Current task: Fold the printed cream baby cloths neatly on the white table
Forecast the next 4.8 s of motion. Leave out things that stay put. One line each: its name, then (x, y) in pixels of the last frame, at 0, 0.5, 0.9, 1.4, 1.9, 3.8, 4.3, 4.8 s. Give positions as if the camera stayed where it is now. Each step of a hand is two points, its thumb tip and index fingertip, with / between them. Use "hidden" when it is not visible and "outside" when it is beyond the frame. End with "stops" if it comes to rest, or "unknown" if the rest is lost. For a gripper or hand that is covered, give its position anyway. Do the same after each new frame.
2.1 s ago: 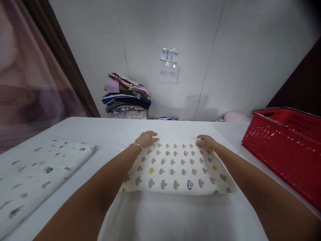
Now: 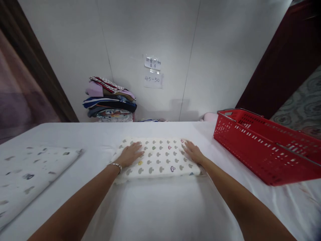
cream mushroom-print baby cloth: (159, 157) (156, 157) (173, 192) (181, 189) (179, 196) (169, 194) (169, 195) (167, 176)
right hand: (185, 149)/(184, 144) (199, 165)/(200, 158) (226, 170)/(223, 162) (179, 202)/(175, 188) outside (215, 165)/(218, 165) (210, 163)/(212, 165) unknown

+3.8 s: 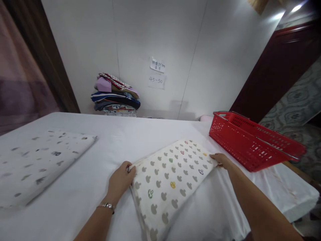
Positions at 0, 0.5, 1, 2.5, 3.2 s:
cream mushroom-print baby cloth: (173, 174) (173, 174) (171, 160) (173, 166) (173, 164)
left hand: (134, 167)/(132, 169) (133, 166)/(132, 165) (131, 166)/(130, 167) (131, 173)/(132, 171) (131, 175)/(133, 169)

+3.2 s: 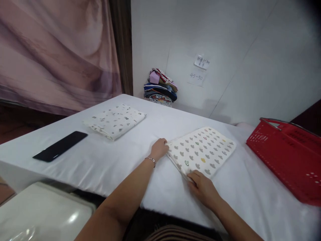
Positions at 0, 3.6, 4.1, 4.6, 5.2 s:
cream mushroom-print baby cloth: (202, 150) (220, 158) (219, 159) (215, 151) (195, 156)
left hand: (166, 147)/(167, 143) (193, 127)/(190, 126) (194, 127)/(189, 126) (182, 124)/(179, 123) (160, 137)/(155, 133)

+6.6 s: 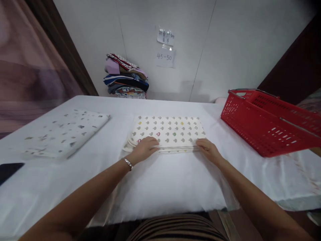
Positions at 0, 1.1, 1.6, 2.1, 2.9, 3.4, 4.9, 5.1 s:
left hand: (159, 148)/(160, 147) (164, 149)/(165, 147) (170, 147)/(170, 147) (164, 149)/(165, 148) (142, 149)/(146, 147) (134, 150)/(139, 144) (132, 155)/(139, 144) (129, 155)/(138, 145)
right hand: (199, 146)/(195, 144) (192, 147)/(188, 145) (192, 146)/(189, 145) (192, 149)/(188, 147) (192, 150)/(189, 148) (195, 147)/(191, 146) (206, 144)/(209, 146) (205, 144)/(208, 144)

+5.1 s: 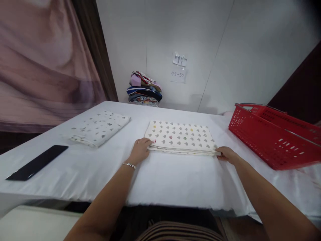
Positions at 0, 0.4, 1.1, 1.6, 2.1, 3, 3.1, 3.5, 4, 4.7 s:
left hand: (146, 150)/(153, 143) (149, 152)/(155, 149) (175, 150)/(175, 151) (176, 148)/(175, 150) (177, 149)/(179, 151) stops
right hand: (214, 149)/(217, 149) (220, 151)/(221, 149) (193, 150)/(190, 151) (195, 149)/(191, 150) (194, 148)/(191, 149) (192, 151)/(189, 150) (192, 149)/(189, 148) (194, 149)/(190, 150) (192, 149)/(190, 148) (194, 149)/(192, 151)

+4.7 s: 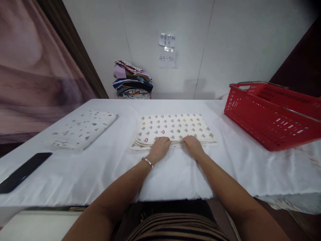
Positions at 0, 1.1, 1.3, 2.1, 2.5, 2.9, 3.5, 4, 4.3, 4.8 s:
right hand: (184, 141)/(182, 142) (184, 142)/(180, 142) (183, 142)/(180, 142) (183, 141)/(180, 142) (183, 142)/(180, 142) (196, 140)/(192, 139) (213, 141)/(210, 141) (204, 143)/(199, 140) (202, 144)/(200, 142) (205, 145)/(203, 145)

